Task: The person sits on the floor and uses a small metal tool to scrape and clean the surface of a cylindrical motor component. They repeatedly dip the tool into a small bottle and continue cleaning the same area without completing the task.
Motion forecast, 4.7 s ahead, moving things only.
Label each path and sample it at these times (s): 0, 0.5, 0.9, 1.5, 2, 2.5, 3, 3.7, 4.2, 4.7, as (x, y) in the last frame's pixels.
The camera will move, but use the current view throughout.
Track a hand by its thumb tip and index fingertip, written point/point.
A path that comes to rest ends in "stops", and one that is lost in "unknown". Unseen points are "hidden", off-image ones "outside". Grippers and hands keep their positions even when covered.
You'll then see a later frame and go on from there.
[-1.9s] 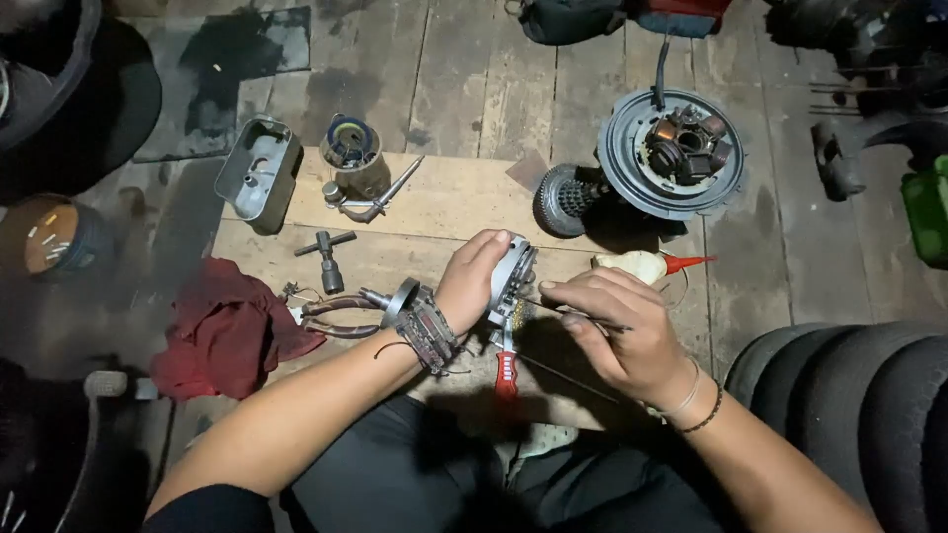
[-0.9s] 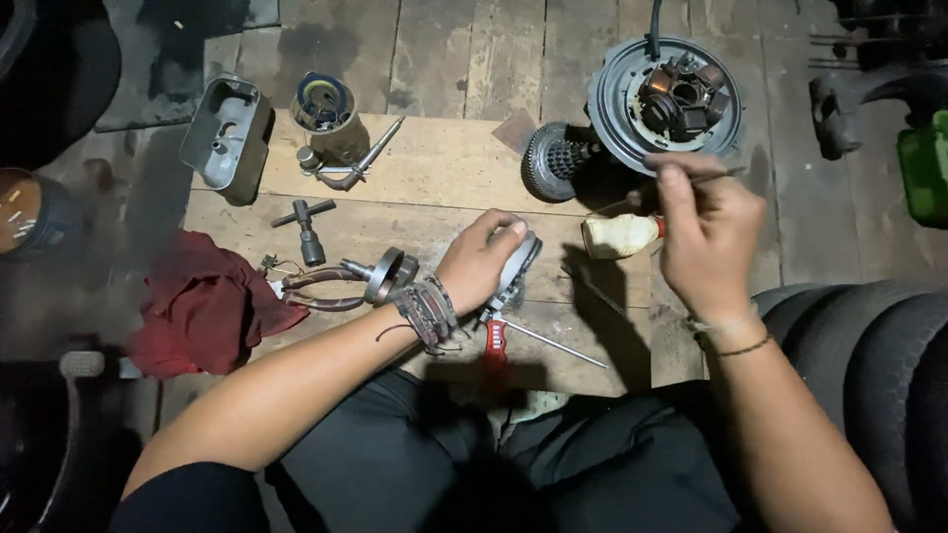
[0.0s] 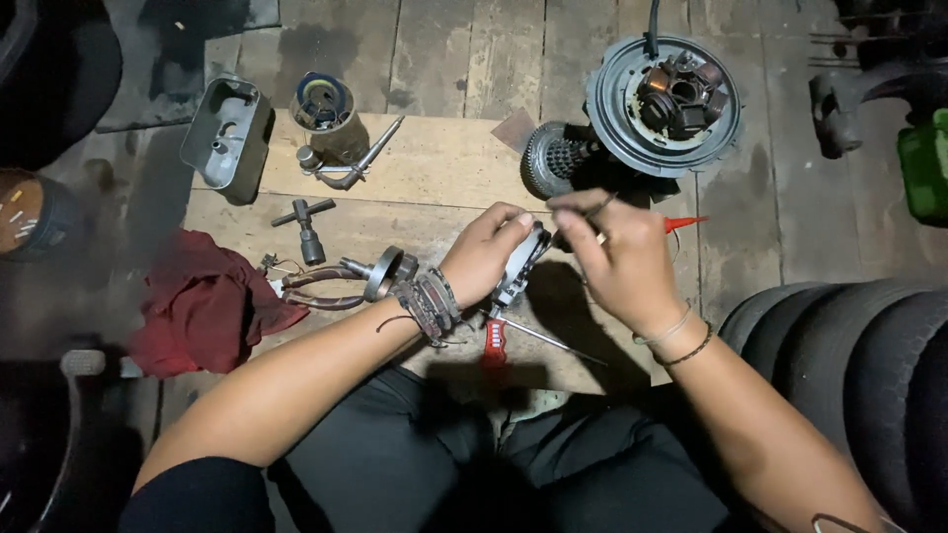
thin metal scraping tool: (575, 222) (624, 221) (574, 252) (642, 233) (584, 259) (666, 188) (641, 236) (635, 227) (692, 195) (642, 233)
left hand: (530, 217)/(534, 219) (516, 229)/(531, 217) (524, 231)/(537, 220) (522, 245)/(543, 224) (516, 228)/(532, 218) (525, 245)/(534, 229) (518, 251)/(540, 223) (533, 265)/(552, 230) (516, 274)/(537, 237) (508, 259)/(536, 223)
right hand: (561, 214)/(552, 209) (635, 191)/(612, 185) (562, 243)/(548, 237) (644, 209)/(617, 204) (569, 249)/(552, 242) (669, 163)/(656, 165) (648, 208)/(621, 203) (644, 198)/(619, 197) (712, 161)/(685, 159) (643, 209)/(621, 195)

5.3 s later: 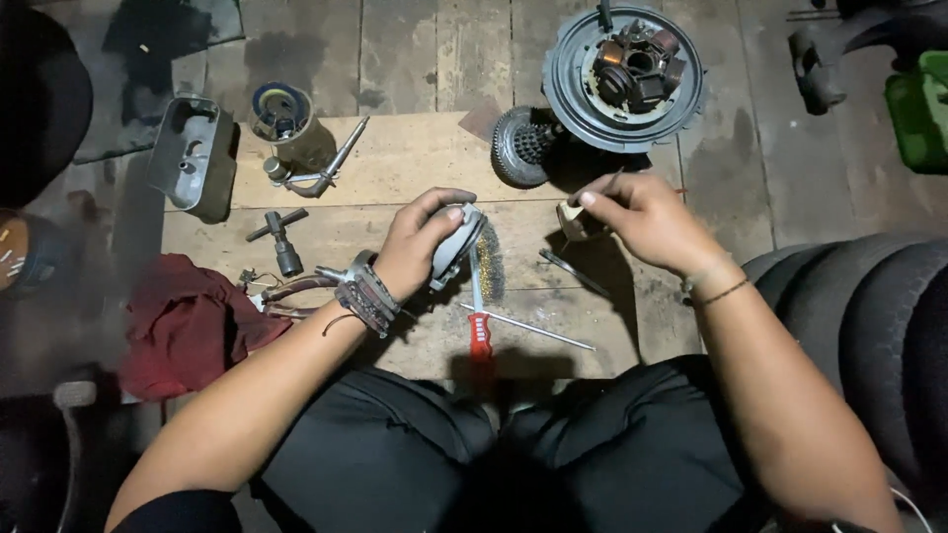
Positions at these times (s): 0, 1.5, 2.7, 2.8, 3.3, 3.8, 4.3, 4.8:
grey metal motor housing: (456, 246) (494, 256) (483, 252) (483, 255) (493, 268) stops
thin metal scraping tool: (595, 203) (635, 208) (583, 204) (575, 213) (556, 232) (568, 219) (547, 226) (531, 249)
left hand: (457, 211)/(473, 192) (496, 221)/(508, 208) (481, 210)/(500, 199) (485, 211)/(502, 203) (501, 226)/(508, 226) stops
right hand: (583, 196)/(574, 201) (631, 188)/(630, 214) (595, 193)/(570, 184) (573, 215)/(550, 202) (551, 231)/(530, 222) (575, 211)/(551, 204) (545, 224)/(528, 224) (522, 250)/(512, 246)

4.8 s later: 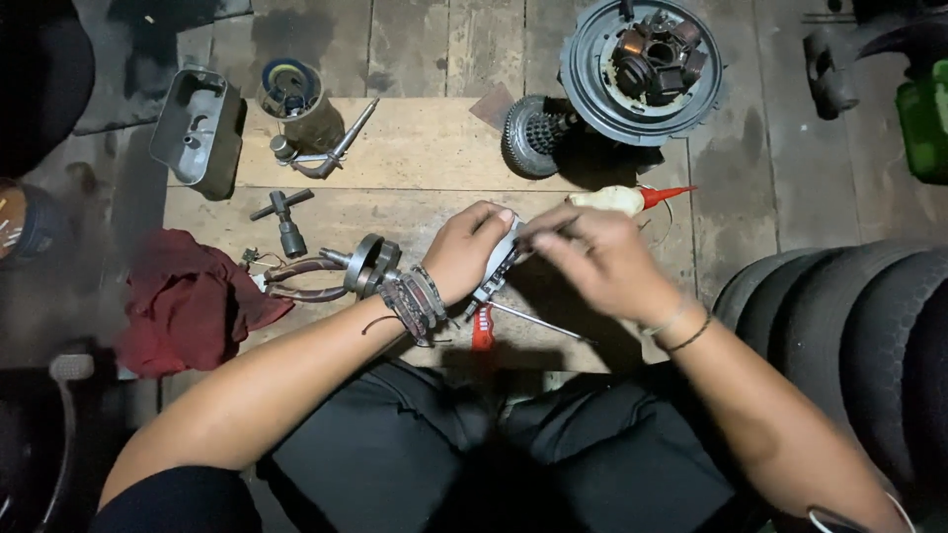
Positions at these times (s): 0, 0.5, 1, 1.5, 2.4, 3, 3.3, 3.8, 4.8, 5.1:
grey metal motor housing: (496, 259) (496, 261) (506, 258) (507, 259) (495, 249) (478, 231) (485, 228) (479, 219) (483, 232) (486, 236)
thin metal scraping tool: (542, 238) (544, 241) (597, 199) (586, 203) (599, 192) (620, 198) (591, 223) (566, 222) (585, 198) (587, 203)
left hand: (506, 213)/(514, 223) (510, 216)/(514, 218) (515, 226)/(532, 209) (512, 237)/(535, 211) (509, 256)/(524, 217) (479, 214)/(501, 183) (476, 187)/(499, 171) (461, 170)/(491, 169) (477, 190)/(498, 194) (487, 194)/(504, 199)
right hand: (533, 238)/(522, 234) (531, 246)/(562, 265) (600, 179)/(585, 182) (587, 185)/(575, 188) (616, 169)/(598, 156) (637, 182)/(621, 163) (599, 222)/(586, 201) (568, 218)/(550, 209) (593, 192)/(569, 188) (590, 199)/(568, 190)

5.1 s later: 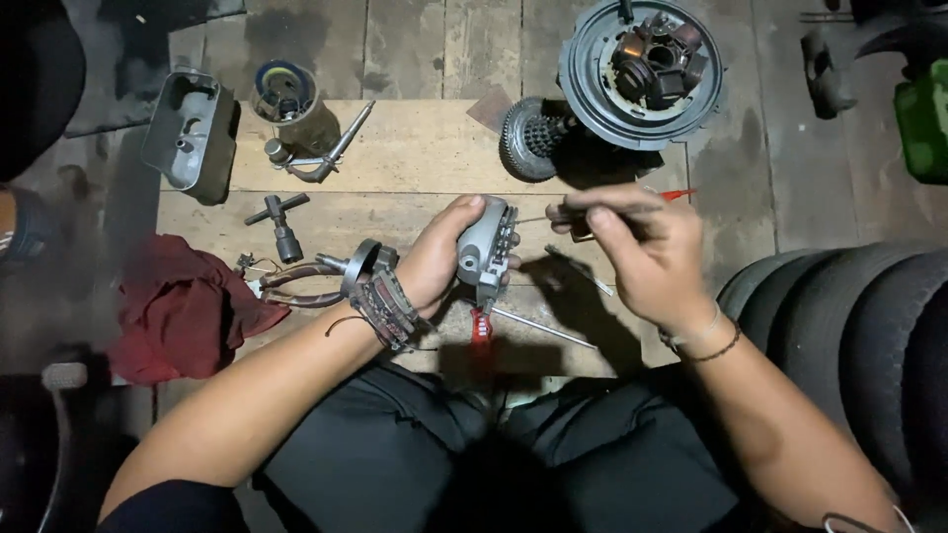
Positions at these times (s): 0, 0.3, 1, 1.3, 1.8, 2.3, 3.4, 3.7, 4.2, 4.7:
grey metal motor housing: (484, 244) (481, 242) (495, 254) (492, 257) (498, 268) (497, 276) (491, 284) (498, 268) stops
thin metal scraping tool: (588, 215) (570, 237) (566, 234) (599, 211) (563, 225) (575, 227) (534, 263) (539, 281) (569, 265) (561, 267)
left hand: (485, 202)/(503, 206) (484, 204)/(498, 204) (498, 219)/(507, 215) (497, 225)/(504, 225) (509, 227)/(522, 230) (504, 234)/(522, 229) (508, 236)/(528, 227) (504, 239)/(532, 214) stops
right hand: (591, 210)/(569, 201) (574, 231)/(555, 229) (569, 228)/(549, 220) (611, 199)/(591, 193) (562, 213)/(546, 206) (572, 217)/(554, 208) (529, 264)/(514, 259) (528, 286)/(508, 277) (562, 268)/(540, 257) (550, 270)/(532, 256)

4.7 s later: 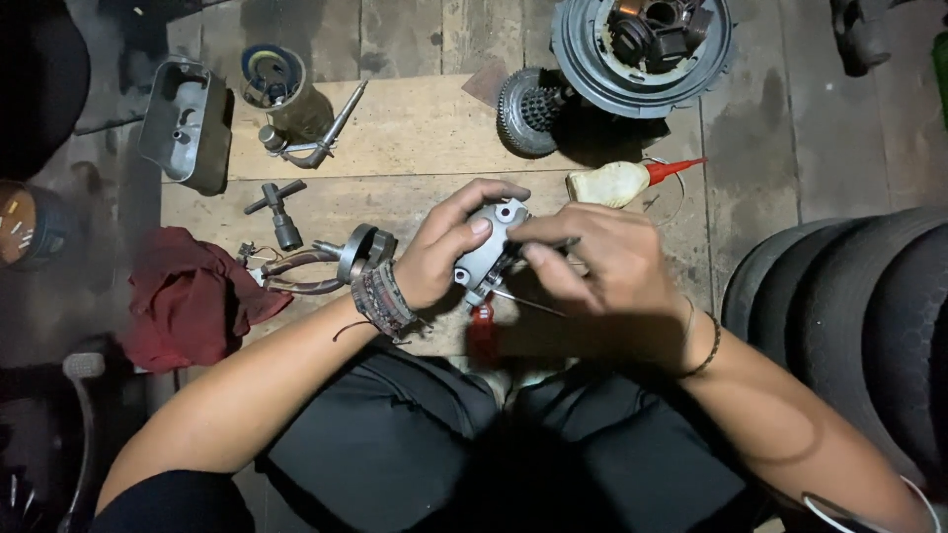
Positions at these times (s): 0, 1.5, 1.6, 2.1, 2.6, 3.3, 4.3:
grey metal motor housing: (490, 247) (477, 224) (479, 226) (481, 229) (469, 216) (477, 218) (474, 226)
thin metal scraping tool: (545, 246) (663, 205) (663, 206) (644, 193) (608, 187) (538, 238) (559, 225)
left hand: (486, 222)/(524, 185) (469, 188)/(493, 171) (473, 190)/(498, 172) (475, 198)/(500, 177) (458, 181)/(475, 153) (463, 191)/(490, 157) (466, 203)/(495, 167)
right hand: (533, 249)/(515, 235) (670, 186)/(668, 205) (674, 197)/(671, 213) (647, 188)/(629, 194) (618, 179)/(601, 169) (527, 241)/(515, 240) (567, 208)/(545, 217)

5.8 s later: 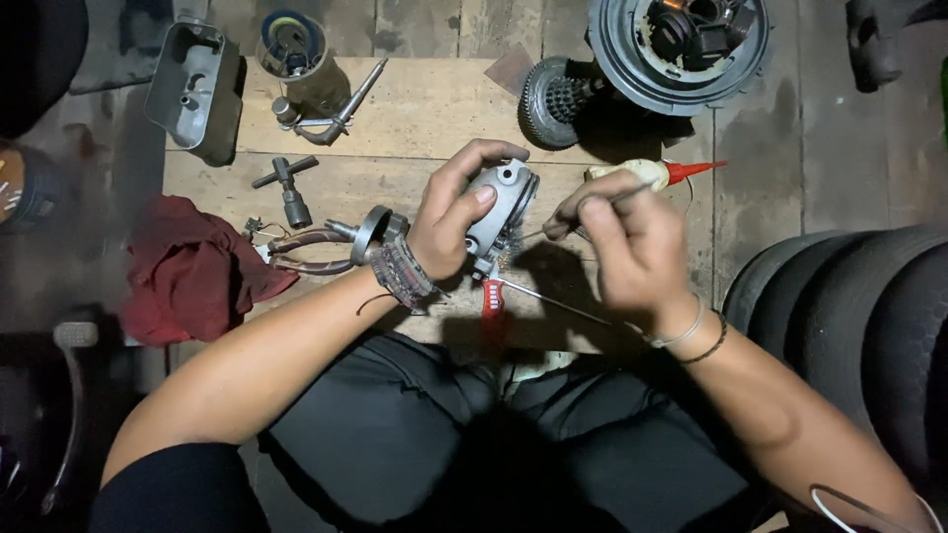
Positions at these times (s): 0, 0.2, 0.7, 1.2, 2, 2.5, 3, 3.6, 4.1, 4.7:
thin metal scraping tool: (584, 215) (591, 205) (590, 197) (590, 198) (589, 195) (592, 198) (570, 200) (598, 197) (593, 201) (590, 223)
left hand: (491, 188)/(527, 148) (487, 184)/(526, 145) (488, 192)/(529, 152) (487, 181)/(525, 148) (486, 175)/(521, 144) (486, 175)/(519, 142) (487, 176)/(526, 145) (487, 185)/(519, 140) (502, 202)/(543, 163) (492, 190)/(531, 150)
right hand: (594, 201)/(570, 211) (613, 190)/(585, 204) (609, 180)/(582, 197) (612, 179)/(588, 193) (611, 175)/(584, 191) (618, 180)/(593, 194) (602, 176)/(580, 189) (626, 176)/(602, 190) (605, 181)/(584, 197) (602, 207)/(584, 215)

